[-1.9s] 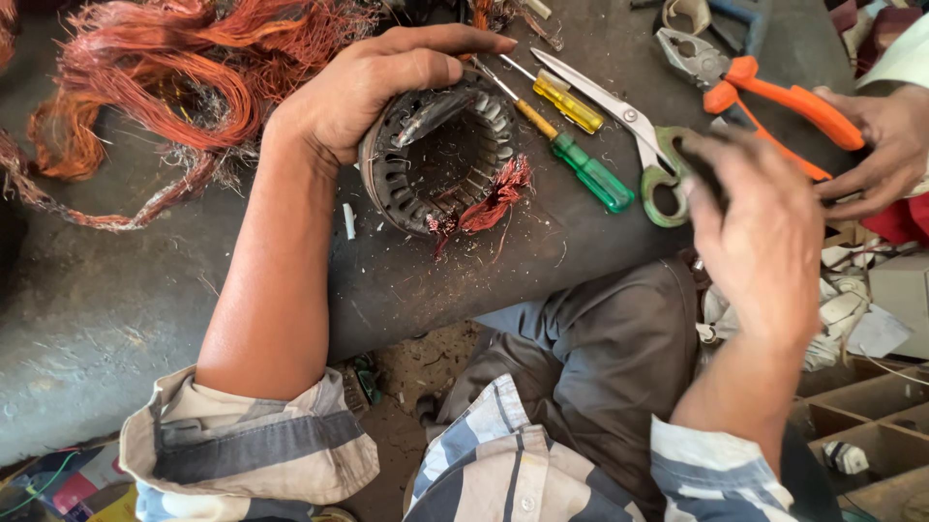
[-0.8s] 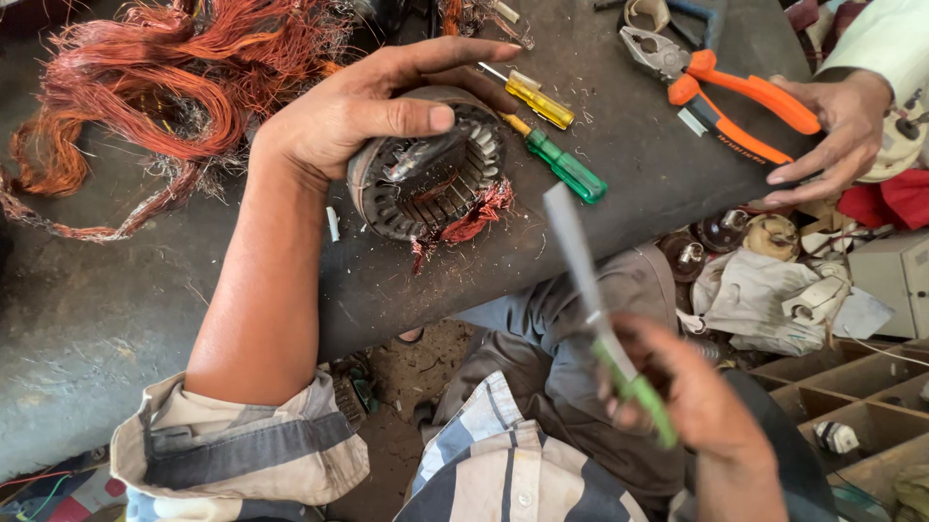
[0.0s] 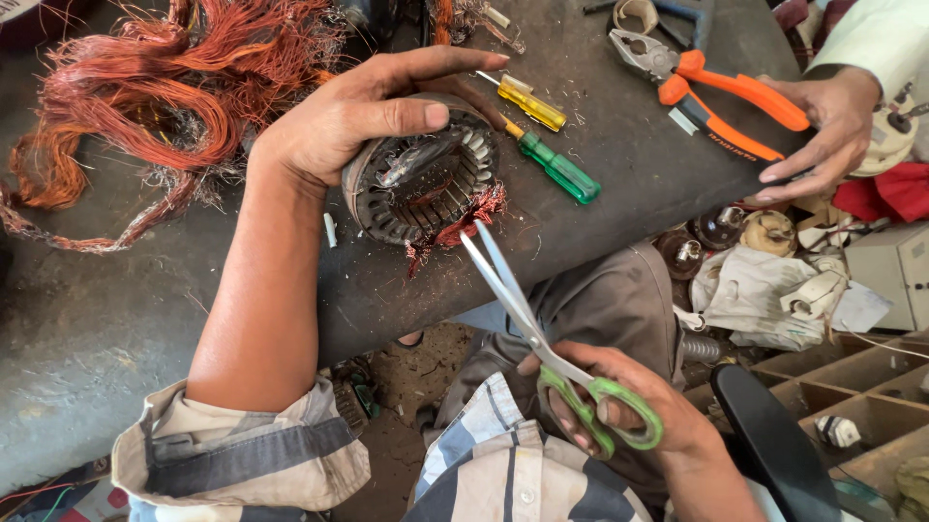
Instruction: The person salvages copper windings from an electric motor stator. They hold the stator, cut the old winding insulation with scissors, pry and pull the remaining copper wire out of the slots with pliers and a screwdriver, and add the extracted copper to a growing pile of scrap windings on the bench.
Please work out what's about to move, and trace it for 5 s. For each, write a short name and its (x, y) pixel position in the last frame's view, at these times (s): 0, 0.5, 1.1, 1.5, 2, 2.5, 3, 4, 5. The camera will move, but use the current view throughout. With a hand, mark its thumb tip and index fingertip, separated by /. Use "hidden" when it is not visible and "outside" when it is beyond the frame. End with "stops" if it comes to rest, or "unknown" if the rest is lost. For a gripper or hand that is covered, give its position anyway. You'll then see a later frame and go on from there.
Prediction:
green-handled scissors: (546, 351) (503, 319) (479, 278) (477, 281) (520, 298) (642, 115) stops
left hand: (443, 132)/(500, 64) (446, 123)/(497, 64) (450, 114)/(492, 61) (455, 123)/(497, 65) (448, 121)/(491, 65) (448, 128)/(497, 67) (451, 131)/(498, 66) (439, 142)/(502, 69) (430, 145)/(492, 66)
right hand: (609, 413)/(529, 369) (539, 376)/(478, 330) (509, 309)/(454, 302) (516, 308)/(452, 302) (526, 360)/(499, 314) (633, 165)/(635, 117) (455, 247)/(451, 214) (443, 256)/(455, 240) (432, 291)/(415, 272)

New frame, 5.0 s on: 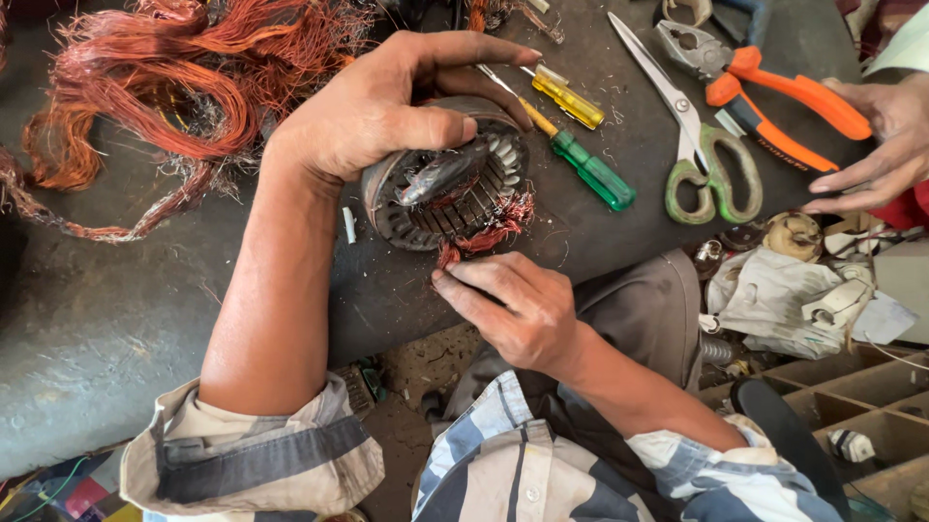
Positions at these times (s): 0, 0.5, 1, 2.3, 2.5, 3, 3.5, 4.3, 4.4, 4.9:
round metal motor stator with copper windings: (444, 174) (445, 175) (449, 175) (441, 175) (453, 175) (459, 174) (455, 173) (452, 187) (470, 183) (494, 148)
left hand: (462, 145)/(533, 60) (464, 141)/(538, 66) (477, 145)/(540, 63) (471, 131)/(518, 51) (491, 146)/(552, 72) (491, 134)/(541, 78) (479, 141)/(544, 85) (489, 121)/(515, 87) (489, 142)/(504, 95) (482, 158)/(512, 70)
right hand: (453, 295)/(437, 276) (458, 282)/(448, 259) (493, 210)/(515, 178) (497, 223)/(508, 205) (505, 225)/(518, 206) (516, 240)/(523, 231) (525, 243)/(535, 220) (512, 236)/(501, 236) (550, 206)/(539, 197) (550, 128)/(544, 110)

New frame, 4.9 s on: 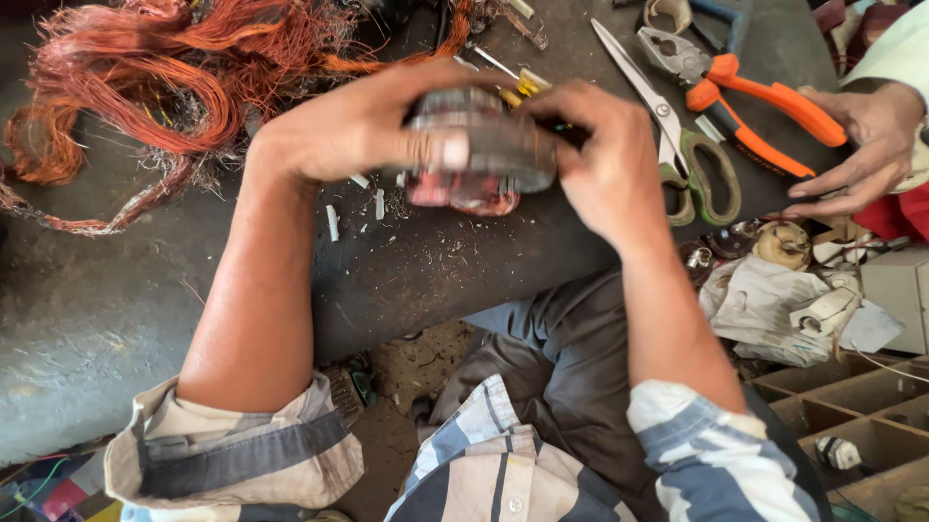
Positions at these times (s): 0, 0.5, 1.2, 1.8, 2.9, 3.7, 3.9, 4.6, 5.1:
round metal motor stator with copper windings: (476, 148) (474, 132) (464, 128) (459, 129) (466, 141) (477, 135) stops
orange-handled pliers: (727, 91) (727, 91) (727, 91) (727, 91) (727, 91) (652, 267) (549, 314) (515, 237) (500, 235)
left hand: (461, 157)/(494, 72) (471, 92)/(480, 86) (459, 80)/(461, 87) (456, 63)/(459, 73) (472, 118)/(459, 80) (484, 120)/(484, 51) (481, 123)/(485, 51) (479, 137)/(489, 49) (469, 137)/(488, 49)
right hand: (532, 130)/(527, 112) (586, 108)/(571, 83) (549, 219)/(544, 206) (537, 210)/(528, 199) (754, 173)/(754, 71) (684, 343)/(636, 305) (634, 382)/(546, 343) (598, 268)/(501, 260) (553, 281)/(505, 265)

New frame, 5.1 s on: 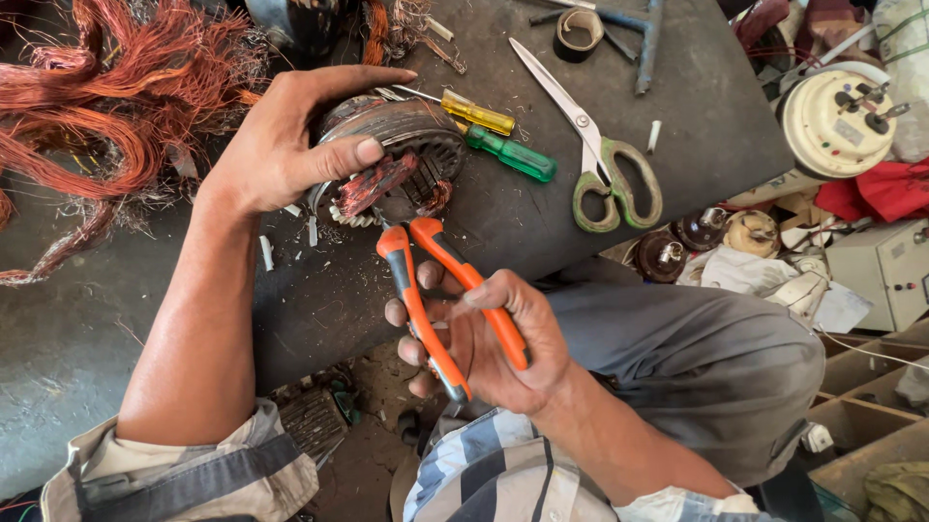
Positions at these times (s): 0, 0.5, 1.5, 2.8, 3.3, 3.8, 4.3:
orange-handled pliers: (420, 255) (423, 283) (428, 271) (499, 321) (500, 342) (452, 274) (433, 253)
left hand: (378, 163)/(400, 75) (359, 140)/(390, 70) (373, 161)/(404, 98) (373, 156)/(410, 95) (375, 140)/(398, 38) (376, 147)/(377, 25) (395, 186)/(401, 43)
right hand: (478, 296)/(431, 283) (460, 364)/(447, 330) (491, 319)/(430, 298) (556, 386)/(513, 353) (593, 401)/(500, 371) (555, 305)/(458, 300) (519, 280)/(432, 274)

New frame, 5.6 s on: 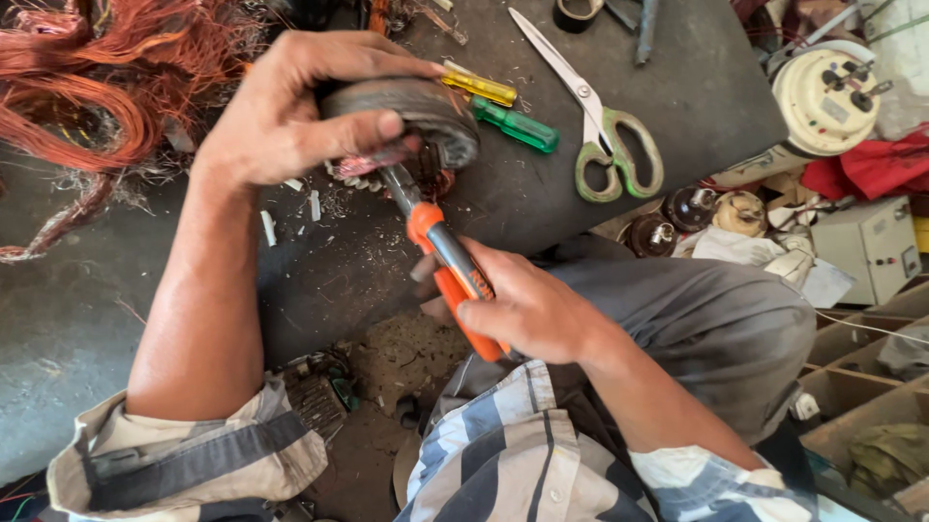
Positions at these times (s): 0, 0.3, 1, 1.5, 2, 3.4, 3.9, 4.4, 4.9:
round metal motor stator with copper windings: (398, 133) (395, 130) (394, 131) (398, 134) (374, 112) (383, 128) (373, 137) (378, 149) (400, 133)
orange-handled pliers: (434, 235) (439, 260) (426, 237) (448, 242) (447, 243) (436, 274) (435, 297) (438, 308) (470, 302)
left hand: (399, 131)/(426, 78) (387, 130)/(416, 76) (396, 138)/(419, 76) (408, 141)/(426, 81) (368, 81)/(392, 29) (378, 106)/(403, 60) (356, 107)/(390, 63) (379, 141)/(416, 46) (388, 144)/(418, 0)
right hand: (463, 315)/(425, 258) (514, 309)/(422, 277) (485, 288)/(425, 265) (487, 320)/(462, 267) (479, 319)/(463, 257) (473, 352)/(448, 323) (453, 362)/(443, 285) (449, 361)/(447, 304) (497, 367)/(487, 360)

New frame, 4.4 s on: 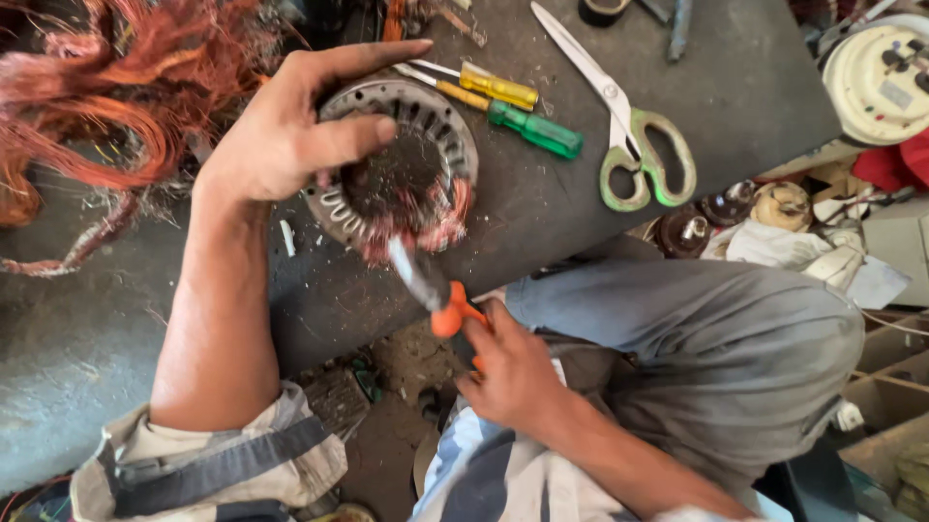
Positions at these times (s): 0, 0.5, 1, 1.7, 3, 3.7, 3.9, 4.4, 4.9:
round metal motor stator with copper windings: (392, 162) (414, 145) (427, 155) (432, 168) (431, 163) (425, 173) (425, 178) (442, 186) (438, 200)
orange-handled pliers: (456, 315) (488, 310) (524, 328) (475, 335) (511, 295) (496, 313) (494, 318) (510, 323) (521, 332)
left hand: (391, 156)/(430, 55) (402, 157)/(432, 9) (440, 166)/(454, 36) (384, 161)/(464, 53) (433, 165)/(468, 48) (406, 102)/(433, 23) (405, 112)/(431, 17) (435, 179)/(463, 33) (443, 213)/(481, 86)
right hand: (466, 368)/(464, 310) (514, 377)/(504, 370) (577, 394)/(531, 381) (544, 410)/(468, 380) (535, 350)/(510, 337) (517, 360)/(503, 348) (511, 359)/(491, 335) (532, 375)/(520, 363) (545, 385)/(528, 372)

